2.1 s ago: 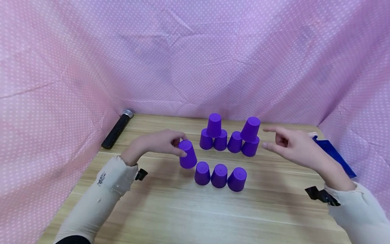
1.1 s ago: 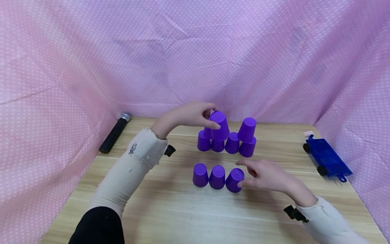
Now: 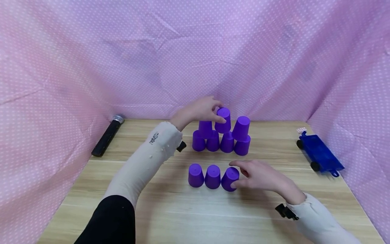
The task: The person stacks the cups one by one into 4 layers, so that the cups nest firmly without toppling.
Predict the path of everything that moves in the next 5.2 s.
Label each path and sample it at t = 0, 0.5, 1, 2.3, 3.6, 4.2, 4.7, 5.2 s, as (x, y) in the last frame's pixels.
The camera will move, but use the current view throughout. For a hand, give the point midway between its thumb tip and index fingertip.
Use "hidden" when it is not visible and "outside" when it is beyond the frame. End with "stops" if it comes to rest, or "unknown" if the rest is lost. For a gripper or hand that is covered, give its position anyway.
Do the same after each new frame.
purple plastic cup: (230, 180) (230, 180) (230, 180) (230, 180) (230, 180) (230, 179) (233, 173) (237, 155)
left hand: (224, 115) (226, 118) (224, 121) (225, 121) (218, 115) (203, 146) (194, 165) (193, 170)
right hand: (229, 178) (229, 178) (229, 178) (229, 178) (229, 180) (229, 181) (233, 174) (237, 157)

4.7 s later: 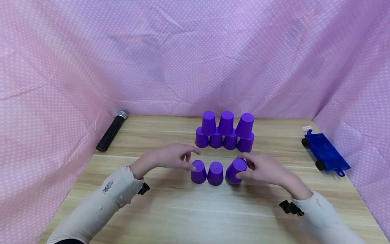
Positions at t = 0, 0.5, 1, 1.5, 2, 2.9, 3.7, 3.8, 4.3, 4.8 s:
purple plastic cup: (236, 171) (241, 153) (246, 131) (248, 115) (242, 106) stops
left hand: (197, 162) (196, 167) (196, 171) (196, 174) stops
right hand: (236, 172) (241, 155) (248, 132) (248, 111) (240, 102) (238, 101) (238, 101) (238, 101) (238, 99) (240, 98)

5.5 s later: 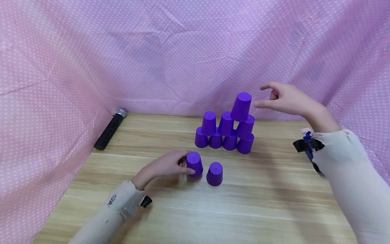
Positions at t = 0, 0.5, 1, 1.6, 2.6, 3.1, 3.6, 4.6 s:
purple plastic cup: (194, 165) (188, 146) (190, 130) (204, 109) (217, 102) (220, 104) stops
left hand: (192, 169) (185, 151) (187, 134) (200, 112) (217, 105) (219, 106) stops
right hand: (257, 96) (270, 114) (242, 150) (213, 171) (212, 174) stops

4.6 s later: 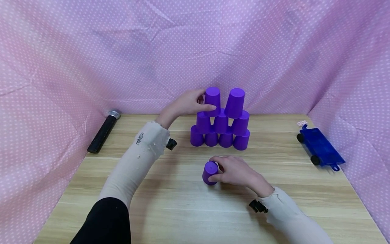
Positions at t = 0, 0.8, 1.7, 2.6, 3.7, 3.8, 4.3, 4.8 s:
purple plastic cup: (210, 173) (215, 171) (235, 148) (244, 131) (244, 85) (242, 83) (230, 77) (226, 76)
left hand: (211, 105) (188, 118) (193, 140) (194, 142) stops
right hand: (207, 174) (213, 172) (236, 149) (246, 130) (246, 81) (243, 79) (227, 70) (223, 71)

